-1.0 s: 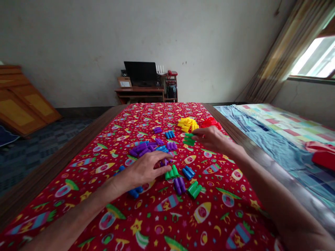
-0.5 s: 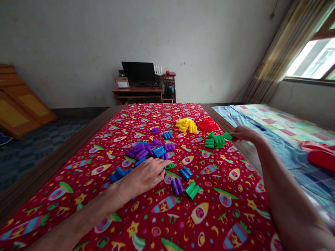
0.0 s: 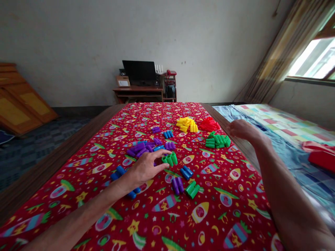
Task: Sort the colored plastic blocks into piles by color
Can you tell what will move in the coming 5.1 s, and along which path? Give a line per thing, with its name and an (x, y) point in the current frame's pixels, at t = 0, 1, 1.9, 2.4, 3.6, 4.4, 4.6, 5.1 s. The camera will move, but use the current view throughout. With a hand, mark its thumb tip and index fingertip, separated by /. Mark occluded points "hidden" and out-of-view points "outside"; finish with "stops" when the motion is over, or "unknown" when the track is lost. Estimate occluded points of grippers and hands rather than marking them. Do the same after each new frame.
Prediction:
green plastic block: (170, 160) (208, 142) (204, 142) (204, 142) (204, 142) (218, 142) (212, 140) hidden
pile of green blocks: (216, 141) (216, 141) (216, 141) (216, 141) (216, 141) (224, 142) (218, 143) (218, 143)
purple plastic block: (177, 185) hidden (169, 155) hidden (153, 168) stops
blue plastic block: (186, 172) (185, 170) hidden hidden (161, 159) stops
left hand: (168, 164)/(171, 154) (183, 199)/(194, 188) (170, 172)/(177, 164) (165, 164)/(168, 162) (201, 149)/(195, 138) (224, 145)/(215, 130) (207, 139)/(206, 128) (134, 139)/(138, 135)

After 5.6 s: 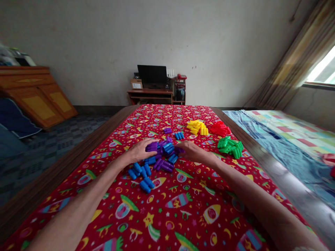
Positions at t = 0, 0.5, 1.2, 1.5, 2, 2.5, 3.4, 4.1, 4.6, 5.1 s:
purple plastic block: (179, 150) (204, 146) (207, 145) hidden hidden hidden hidden hidden hidden hidden
purple plastic block: (152, 147) (150, 146) (173, 147) (188, 148) (188, 151) (186, 152) (184, 153) (191, 147) stops
purple plastic block: hidden hidden hidden (160, 147) (160, 146) (176, 145) hidden (200, 151) stops
blue plastic block: hidden hidden hidden hidden hidden hidden (153, 146) (161, 147) (193, 134) (201, 141)
left hand: (158, 153)/(158, 143) (157, 148)/(157, 144) (173, 154)/(173, 138) (165, 149)/(166, 144) (157, 149)/(163, 142) (171, 147)/(172, 137) (153, 161)/(156, 154) (159, 151)/(160, 150) (167, 144)/(169, 144) (159, 147)/(160, 147)
right hand: (179, 154)/(175, 153) (198, 139)/(197, 136) (178, 151)/(175, 145) (187, 146)/(186, 144) (200, 139)/(201, 141) (179, 147)/(176, 146) (187, 153)/(185, 154) (192, 142)/(192, 145) (194, 138)/(189, 134) (199, 135)/(202, 141)

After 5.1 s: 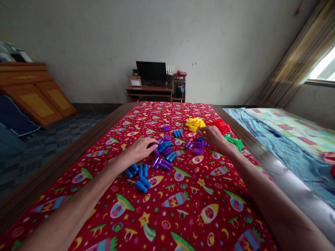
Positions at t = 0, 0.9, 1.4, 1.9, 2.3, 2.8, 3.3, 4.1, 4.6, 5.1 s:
purple plastic block: (165, 165) (165, 165) (165, 165) (165, 165) (165, 165) (164, 165) (162, 164) (183, 136) hidden hidden
purple plastic block: (166, 128) (166, 128) (166, 128) (166, 128) (166, 128) (166, 128) (166, 128) (166, 128) (166, 128) (188, 133)
blue plastic block: (200, 139) (200, 139) (200, 139) (200, 139) (199, 136) (193, 128) (189, 137) (179, 155) stops
purple plastic block: hidden (149, 154) (149, 154) (169, 152) (192, 144) (194, 146) (194, 146) hidden hidden hidden
purple plastic block: hidden hidden hidden hidden (160, 141) (160, 141) (159, 142) (158, 135) (170, 137) hidden
left hand: (157, 145)/(158, 145) (149, 162)/(158, 150) (151, 158)/(156, 151) (169, 149)/(170, 147) (190, 143)/(193, 140) (191, 143)/(192, 140) (162, 144)/(166, 138) (162, 139)/(163, 131) (177, 140)/(176, 130) (183, 126)/(181, 131)
right hand: (198, 132)/(202, 139) (170, 156)/(168, 155) (174, 148)/(172, 147) (201, 135)/(201, 136) (199, 136)/(197, 131) (195, 127)/(192, 124) (166, 160)/(160, 159) (183, 140)/(180, 136) (193, 132)/(193, 137) (198, 132)/(196, 131)

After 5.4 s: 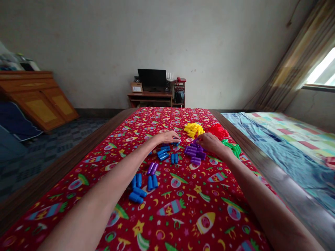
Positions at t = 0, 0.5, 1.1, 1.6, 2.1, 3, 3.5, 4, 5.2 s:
purple plastic block: (152, 169) (155, 171) (156, 154) hidden hidden hidden hidden hidden hidden
blue plastic block: (138, 195) (138, 196) (142, 171) (150, 176) stops
blue plastic block: (137, 181) hidden hidden (144, 168) hidden hidden hidden hidden hidden
blue plastic block: (152, 182) (153, 186) (154, 164) (156, 166) stops
purple plastic block: hidden hidden (165, 146) (165, 146) (170, 144) (195, 145) hidden hidden hidden
purple plastic block: hidden hidden hidden (162, 150) (162, 150) (164, 150) (186, 141) (188, 145) hidden
purple plastic block: hidden hidden hidden (158, 157) (158, 157) (158, 157) (157, 156) (157, 154) (167, 144)
left hand: (180, 142)/(179, 142) (165, 174)/(173, 160) (152, 150)/(158, 143) (158, 139)/(161, 136) (170, 145)/(172, 142) (162, 151)/(164, 148) (173, 146)/(172, 147) (153, 159)/(157, 152) (169, 148)/(170, 143)
right hand: (198, 142)/(198, 142) (196, 141)/(199, 142) (194, 136)/(195, 142) (191, 139)/(192, 145) (192, 137)/(190, 141) (197, 139)/(194, 138) (185, 142)/(184, 144) (192, 142)/(191, 146) unknown

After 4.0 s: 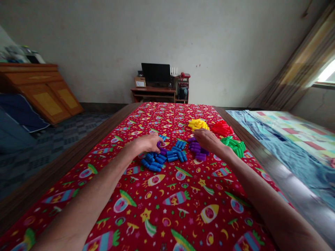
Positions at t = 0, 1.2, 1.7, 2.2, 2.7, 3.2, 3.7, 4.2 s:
blue plastic block: (182, 156) (182, 156) (182, 156) (182, 156) (185, 157) (204, 162) (221, 167) (220, 181)
purple plastic block: (161, 148) (172, 138) (197, 132) (196, 139) hidden hidden hidden hidden
left hand: (157, 152)/(161, 146) (174, 142)/(175, 137) (187, 142)/(186, 138) (178, 158)/(181, 153) (179, 148)/(181, 140) (170, 138)/(170, 138) (168, 145)/(171, 141) (166, 143)/(165, 145)

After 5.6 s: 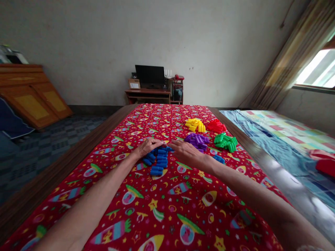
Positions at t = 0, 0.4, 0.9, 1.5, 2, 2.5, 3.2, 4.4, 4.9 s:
blue plastic block: (168, 148) (199, 142) (221, 156) (222, 157) hidden hidden hidden hidden hidden
blue plastic block: (162, 158) (162, 158) (162, 158) (161, 158) (193, 155) (196, 164) (196, 164) hidden (231, 165)
blue plastic block: (162, 153) (162, 153) (162, 153) (160, 152) (195, 147) (204, 148) (215, 154) stops
left hand: (164, 143)/(166, 147) (165, 143)/(165, 148) (165, 143)/(166, 148) (161, 139)/(165, 137) (161, 141)/(165, 142) stops
right hand: (176, 152)/(168, 150) (201, 144)/(199, 144) (220, 152)/(218, 155) (163, 154)/(159, 152) (193, 152)/(191, 149) (204, 147)/(205, 148) (216, 149)/(221, 155) unknown

